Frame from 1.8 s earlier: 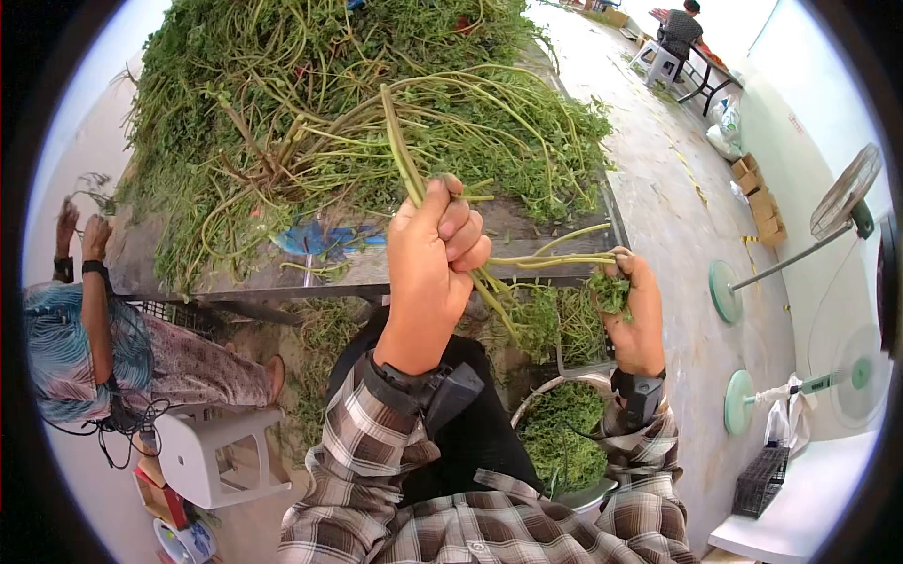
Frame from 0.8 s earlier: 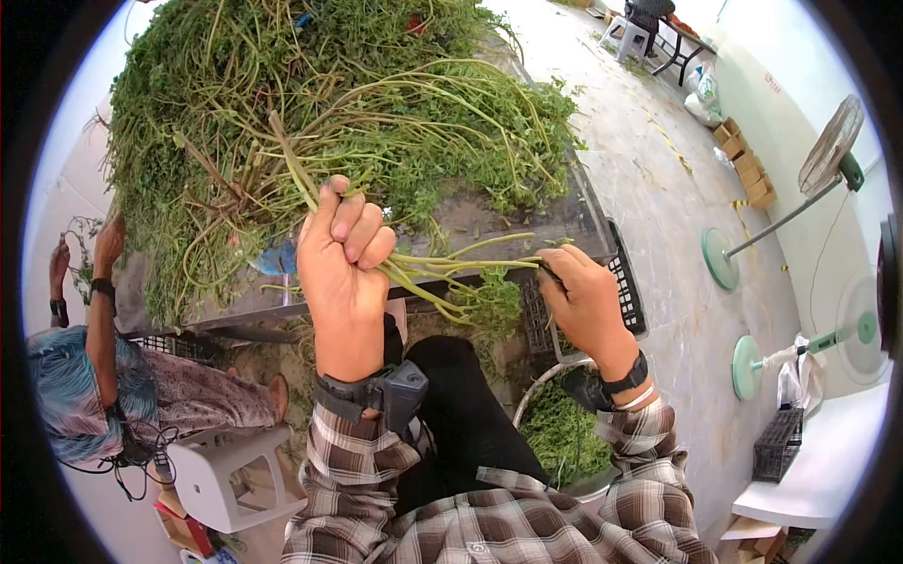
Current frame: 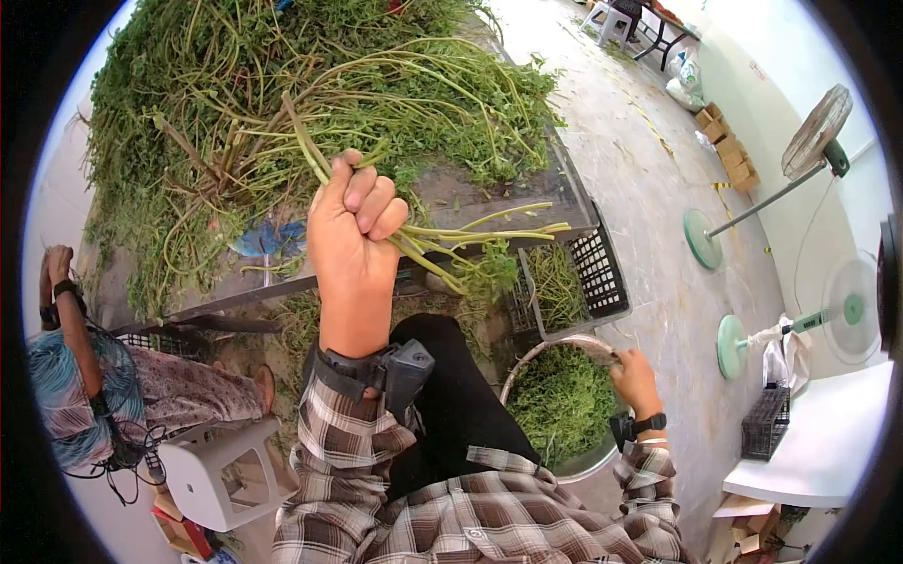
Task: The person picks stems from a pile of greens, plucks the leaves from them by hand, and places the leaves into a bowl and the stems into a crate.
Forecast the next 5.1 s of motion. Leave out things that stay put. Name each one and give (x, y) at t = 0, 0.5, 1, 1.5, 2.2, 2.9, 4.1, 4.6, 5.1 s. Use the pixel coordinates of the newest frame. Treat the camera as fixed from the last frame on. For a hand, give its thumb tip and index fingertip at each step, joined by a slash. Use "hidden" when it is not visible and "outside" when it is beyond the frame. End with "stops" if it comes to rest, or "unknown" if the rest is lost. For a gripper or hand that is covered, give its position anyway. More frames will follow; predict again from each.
bunch of leafy green stems: (388, 230) (402, 235) (405, 203) (460, 196) (481, 185) (432, 199) (544, 232) (565, 230) (546, 231)
bare green stem: hidden hidden hidden hidden hidden (639, 168) (627, 199) (601, 194) (593, 199)
left hand: (333, 158)/(351, 156) (354, 156)/(374, 156) (402, 159)/(425, 166) (475, 182)/(489, 169) (496, 194)/(516, 188) (460, 177)/(478, 186) (567, 266)/(557, 265) (563, 268)/(542, 264) (570, 272)/(553, 280)
right hand: (616, 364)/(617, 353) (549, 299)/(547, 282) (454, 298)/(465, 274) (482, 264)/(485, 231) (525, 229)/(518, 215) (665, 197)/(648, 215) (630, 200)/(606, 200) (603, 210)/(580, 216) (602, 226)/(584, 233)

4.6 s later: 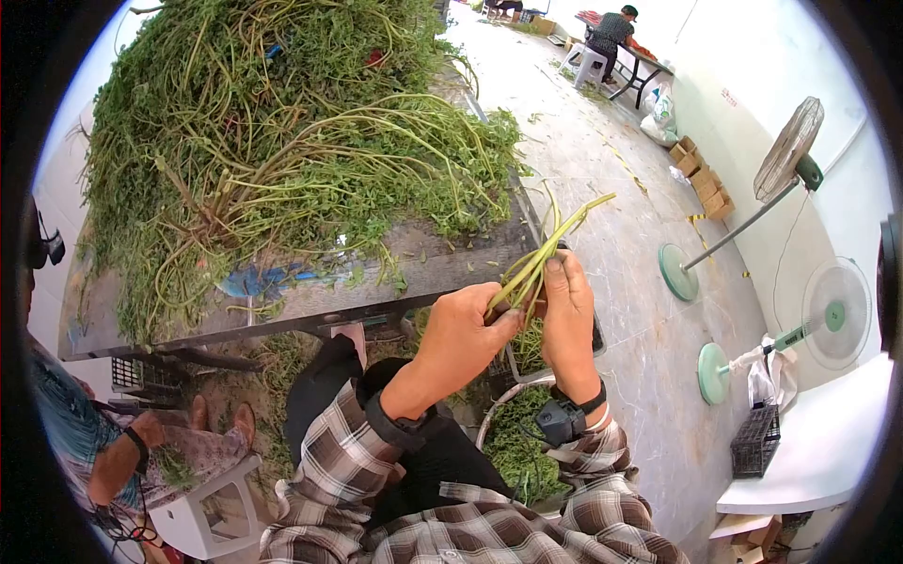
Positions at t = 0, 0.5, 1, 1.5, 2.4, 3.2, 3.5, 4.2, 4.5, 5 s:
bunch of leafy green stems: (519, 278) (502, 280) (490, 283) (503, 290) (428, 270) (450, 248) (489, 257) (460, 250) (460, 248) (450, 245)
bare green stem: (553, 243) (547, 247) (627, 266) (621, 259) hidden hidden hidden hidden hidden hidden
left hand: (518, 313)/(499, 310) (524, 317)/(508, 324) (513, 316)/(505, 326) (526, 321)/(515, 333) (430, 233)/(469, 252) (469, 261)/(482, 242) (490, 288)/(492, 266) (468, 264)/(484, 264) (468, 262)/(484, 262) (456, 259)/(472, 261)
right hand: (554, 257)/(535, 264) (556, 272)/(540, 280) (629, 271)/(620, 280) (615, 274)/(601, 261) (590, 309)/(594, 299) (464, 280)/(459, 266) (497, 249)/(494, 245) (532, 273)/(523, 265) (485, 306)/(484, 285) (527, 255)/(513, 264)

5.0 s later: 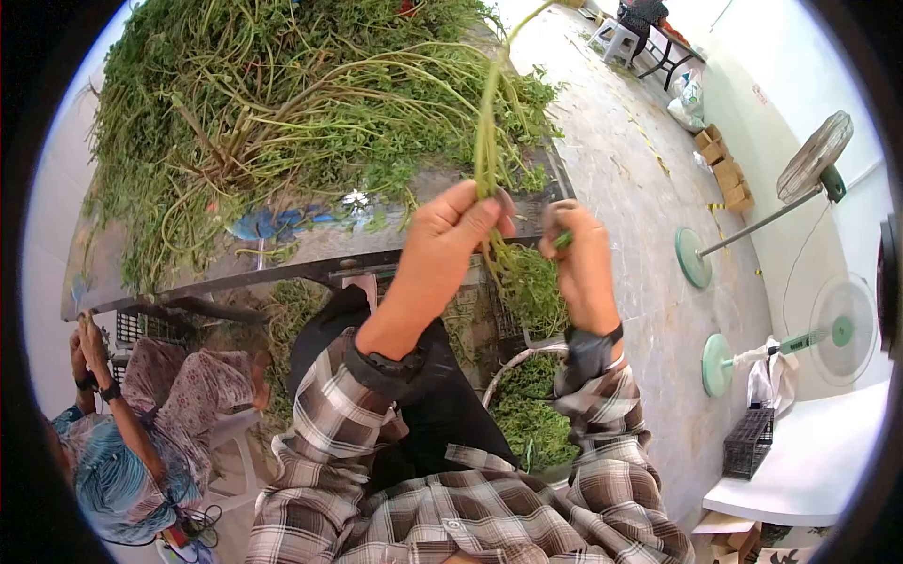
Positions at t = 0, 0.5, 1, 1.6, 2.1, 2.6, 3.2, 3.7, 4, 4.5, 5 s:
bunch of leafy green stems: (488, 190) (450, 191) (436, 181) (435, 181) (485, 192) (495, 197) (441, 182) (479, 193) (485, 199) (441, 183) (426, 183)
left hand: (494, 205)/(509, 210) (444, 170)/(468, 177) (442, 174)/(462, 179) (437, 172)/(458, 176) (491, 209)/(502, 214) (498, 211)/(511, 218) (442, 174)/(463, 180) (481, 203)/(497, 211) (490, 205)/(504, 210) (441, 176)/(460, 176) (422, 169)/(442, 169)
right hand: (561, 213)/(547, 220) (540, 241)/(534, 218) (507, 254)/(509, 244) (505, 252)/(505, 236) (530, 219)/(528, 218) (549, 208)/(552, 215) (538, 258)/(526, 257) (542, 228)/(548, 232) (563, 209)/(566, 218) (519, 238)/(505, 234) (489, 270)/(493, 248)

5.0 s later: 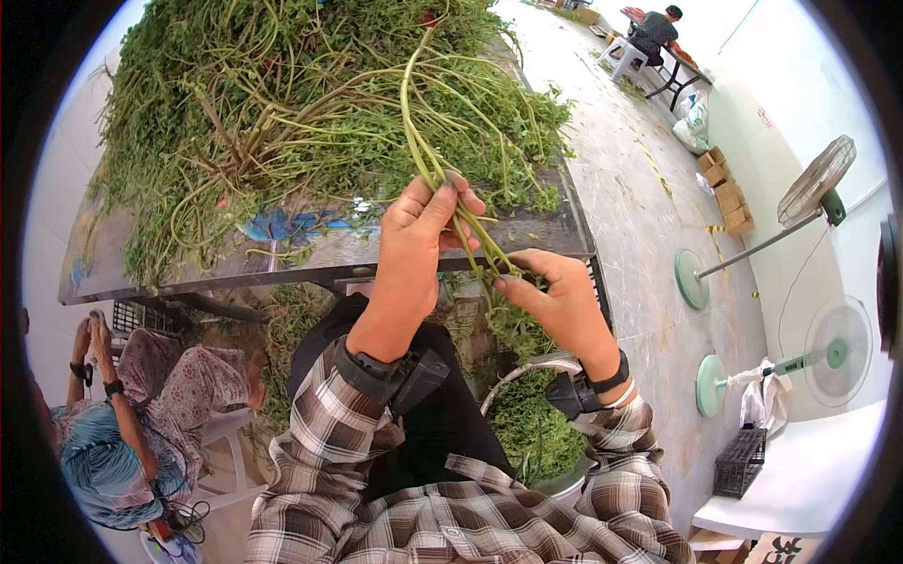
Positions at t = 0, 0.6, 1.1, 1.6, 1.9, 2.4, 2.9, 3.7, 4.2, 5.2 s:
bunch of leafy green stems: (449, 197) (452, 199) (440, 204) (424, 194) (424, 192) (420, 195) (435, 204) (497, 248) (444, 215) (437, 209)
left hand: (447, 184)/(466, 185) (455, 187)/(473, 189) (433, 176)/(449, 175) (401, 165)/(422, 161) (406, 166)/(425, 161) (405, 165)/(426, 162) (425, 176)/(443, 173) (513, 249)/(525, 252) (434, 186)/(452, 186) (434, 190)/(452, 188)
right hand: (504, 286)/(508, 264) (506, 281)/(510, 260) (565, 266)/(560, 260) (548, 321)/(541, 312) (506, 343)/(508, 314) (505, 327)/(497, 314) (495, 351)/(492, 341) (522, 343)/(526, 332) (576, 326)/(580, 329) (484, 298)/(488, 286)

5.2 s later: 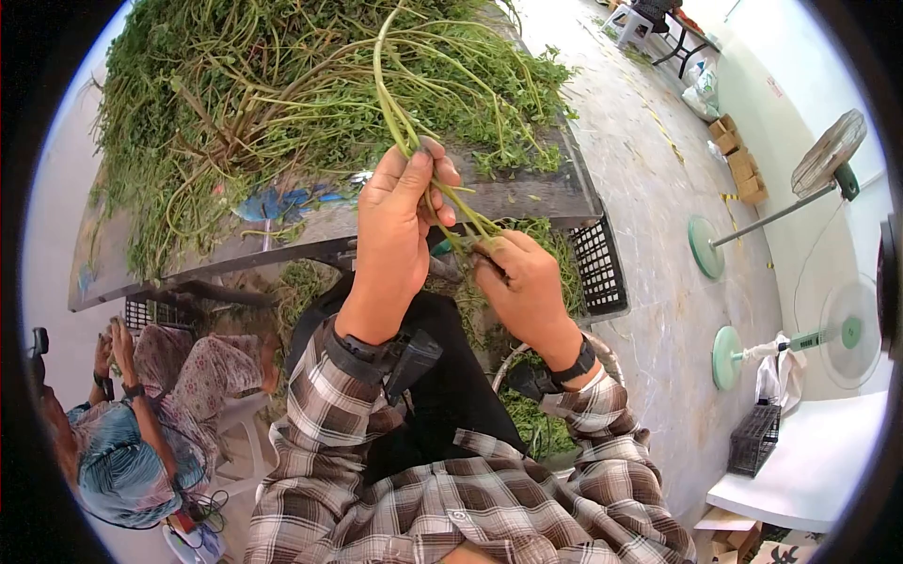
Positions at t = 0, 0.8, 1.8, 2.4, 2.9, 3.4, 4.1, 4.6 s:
bunch of leafy green stems: (423, 172) (405, 170) (401, 168) (402, 168) (389, 172) (385, 170) (401, 175) (374, 169)
left hand: (416, 151)/(436, 148) (386, 141)/(403, 137) (382, 141)/(397, 135) (386, 144)/(403, 140) (362, 142)/(379, 135) (362, 140)/(375, 134) (389, 149)/(407, 146) (342, 139)/(361, 128)
right hand: (481, 264)/(485, 251) (483, 293)/(488, 268) (523, 249)/(522, 222) (537, 232)/(533, 225) (608, 229)/(602, 232) (496, 257)/(501, 228) (528, 233)/(518, 229) (628, 247)/(626, 243)

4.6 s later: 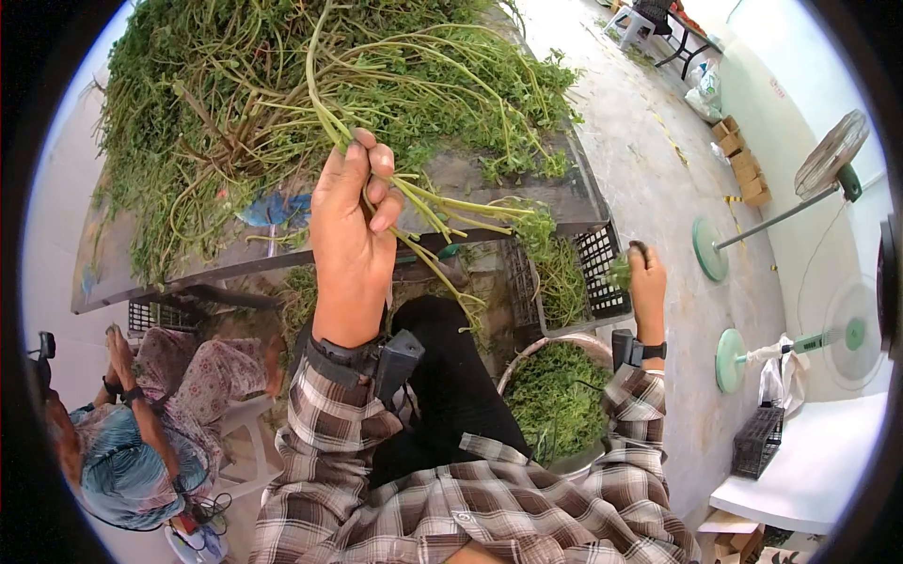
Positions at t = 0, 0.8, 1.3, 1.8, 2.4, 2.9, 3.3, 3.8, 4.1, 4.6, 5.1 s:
bunch of leafy green stems: (381, 176) (390, 182) (464, 189) (367, 174) (451, 176) (515, 179) (555, 185) (546, 196) (519, 210) (486, 172) (625, 166)
left hand: (348, 145)/(368, 134) (373, 146)/(391, 142) (469, 183)/(484, 182) (344, 144)/(363, 137) (450, 169)/(468, 172) (513, 216)/(530, 221) (539, 239)/(546, 251) (531, 242)/(542, 256) (514, 233)/(525, 242) (491, 194)/(513, 203) (424, 160)/(441, 181)
right hand: (634, 252)/(631, 247) (493, 256)/(479, 236) (558, 224)/(550, 227) (639, 237)/(633, 235) (518, 248)/(512, 211) (583, 134)/(582, 115) (600, 109)/(579, 114) (551, 203)/(533, 203) (664, 145)/(655, 154) (519, 258)/(514, 257) (624, 214)/(623, 210)

